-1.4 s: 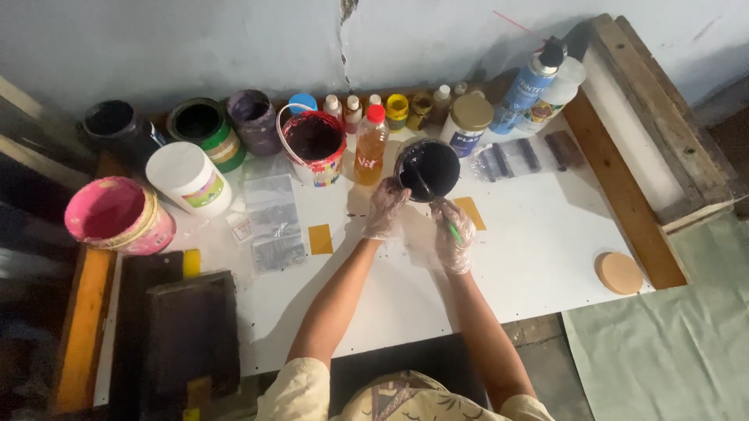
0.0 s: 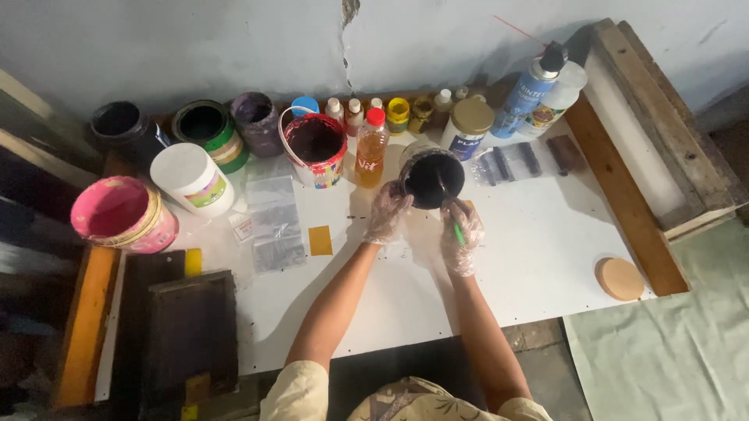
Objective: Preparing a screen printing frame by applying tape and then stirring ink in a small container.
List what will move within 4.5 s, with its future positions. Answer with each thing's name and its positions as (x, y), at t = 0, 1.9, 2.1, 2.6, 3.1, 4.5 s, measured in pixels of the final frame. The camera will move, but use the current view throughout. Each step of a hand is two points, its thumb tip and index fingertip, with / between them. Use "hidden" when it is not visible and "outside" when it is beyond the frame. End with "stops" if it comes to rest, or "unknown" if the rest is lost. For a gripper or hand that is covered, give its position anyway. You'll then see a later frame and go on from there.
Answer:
green-handled spatula: (452, 213) (457, 189) (458, 197) (457, 196) (464, 208) (460, 189)
left hand: (407, 194)/(401, 183) (389, 183)/(402, 171) (409, 193)/(403, 180) stops
right hand: (447, 204)/(448, 201) (444, 185)/(443, 179) (438, 190)/(437, 183) (441, 193)/(435, 184) (451, 200)/(450, 196) (445, 189)/(449, 177)

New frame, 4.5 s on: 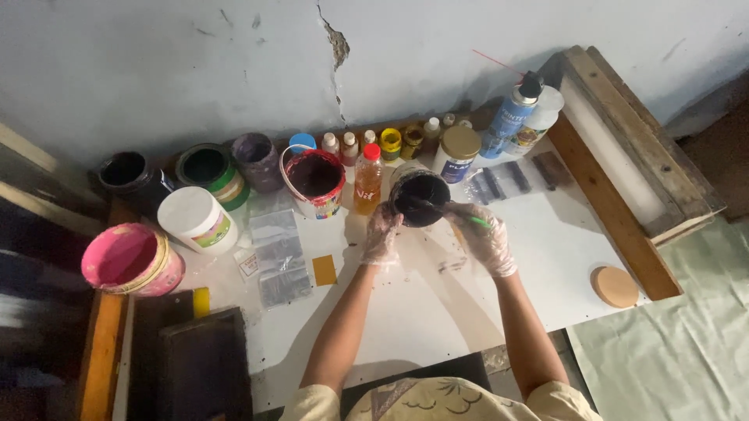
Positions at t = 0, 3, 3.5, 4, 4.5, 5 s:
green-handled spatula: (454, 213) (438, 208) (438, 214) (455, 197) (453, 210) (444, 208)
left hand: (408, 214)/(395, 200) (382, 209)/(399, 198) (405, 215)/(399, 204) (374, 208)/(390, 197) (391, 210)/(401, 198) (400, 216)/(384, 200)
right hand: (440, 214)/(443, 202) (430, 205)/(426, 196) (429, 208)/(429, 194) (443, 189)/(439, 187) (439, 212)/(437, 202) (440, 212)/(433, 204)

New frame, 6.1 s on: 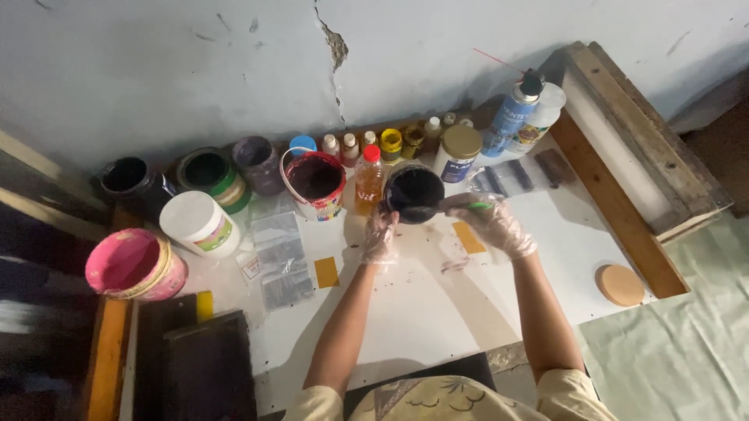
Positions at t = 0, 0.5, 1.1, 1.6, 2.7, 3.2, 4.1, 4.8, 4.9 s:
green-handled spatula: (452, 208) (459, 203) (448, 209) (432, 219) (429, 213) (428, 212) (428, 221) (443, 210) (452, 208)
left hand: (383, 222)/(393, 205) (391, 218)/(397, 206) (401, 213)/(388, 202) (398, 214)/(390, 203) (403, 214)/(393, 206) (405, 223)/(391, 205) (404, 218)/(405, 212) stops
right hand: (449, 206)/(439, 198) (450, 205)/(447, 194) (438, 207)/(436, 199) (429, 226)/(423, 214) (428, 224)/(421, 211) (421, 220)/(419, 208) (425, 226)/(418, 218) (434, 212)/(434, 200) (440, 208)/(444, 195)

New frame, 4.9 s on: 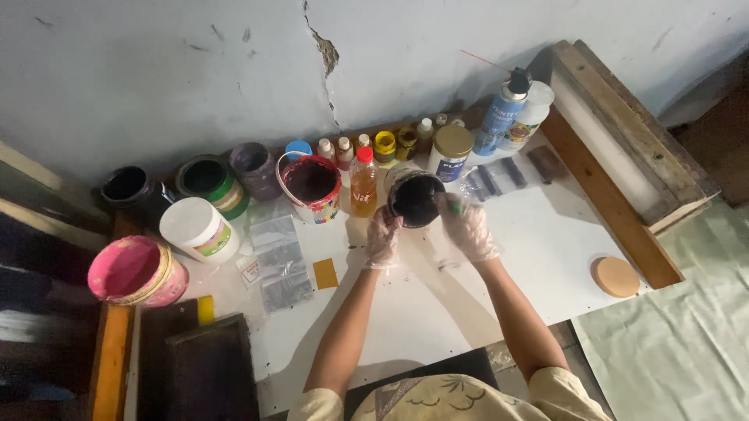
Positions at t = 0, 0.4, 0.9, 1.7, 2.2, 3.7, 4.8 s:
white tub of dark ink: (414, 195) (409, 194) (406, 192) (406, 194) (407, 196) (411, 195) (404, 180)
green-handled spatula: (447, 205) (455, 212) (432, 215) (434, 205) (435, 206) (429, 212) (442, 168)
left hand: (400, 213)/(393, 207) (397, 215)/(390, 207) (392, 212)/(383, 207) (389, 215)/(382, 203) (387, 220)/(375, 204) (395, 214)/(389, 206) (395, 185)/(389, 191)
right hand: (435, 205)/(438, 192) (446, 199)/(437, 199) (421, 212)/(421, 204) (427, 207)/(424, 196) (426, 202)/(426, 193) (422, 207)/(421, 197) (431, 227)/(430, 220)

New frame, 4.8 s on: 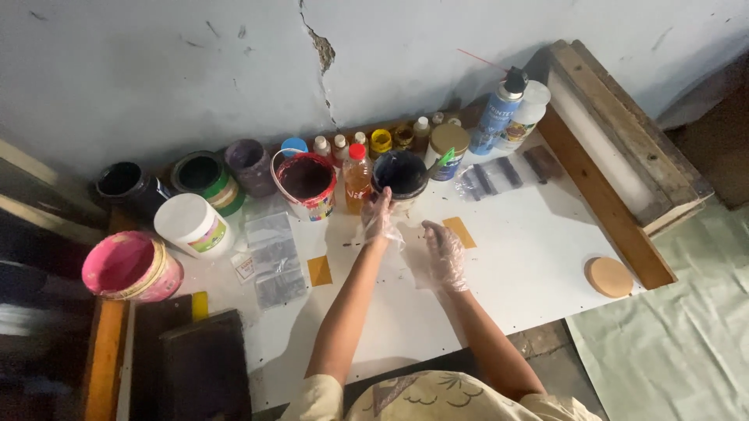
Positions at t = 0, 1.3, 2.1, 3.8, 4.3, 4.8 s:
white tub of dark ink: (400, 181) (379, 203) stops
left hand: (392, 186)/(385, 192) (331, 238)/(344, 250) (238, 306)/(262, 309) (286, 313)/(288, 331) (302, 315)/(289, 326) (293, 316)/(292, 341)
right hand: (427, 229)/(426, 222) (428, 235)/(434, 226) (341, 278)/(336, 271) (310, 291)/(310, 285) (317, 282)/(324, 277) (299, 293)/(310, 289)

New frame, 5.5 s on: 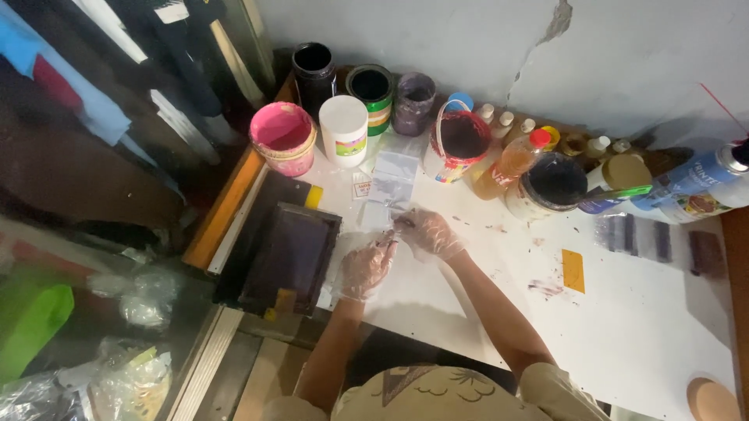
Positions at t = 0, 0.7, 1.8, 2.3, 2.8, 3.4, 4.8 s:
clear plastic sheet: (390, 193) (392, 190) (402, 119) (436, 62) (468, 110) (519, 185) (522, 248)
left hand: (399, 240)/(381, 261) (401, 244)/(384, 258) (394, 248)/(385, 242) (394, 249)/(384, 249) (402, 242)/(386, 255) (425, 253)/(394, 216) (469, 230)/(462, 225)
right hand: (389, 226)/(392, 222) (400, 193)/(402, 190) (446, 23)/(442, 26) outside unknown

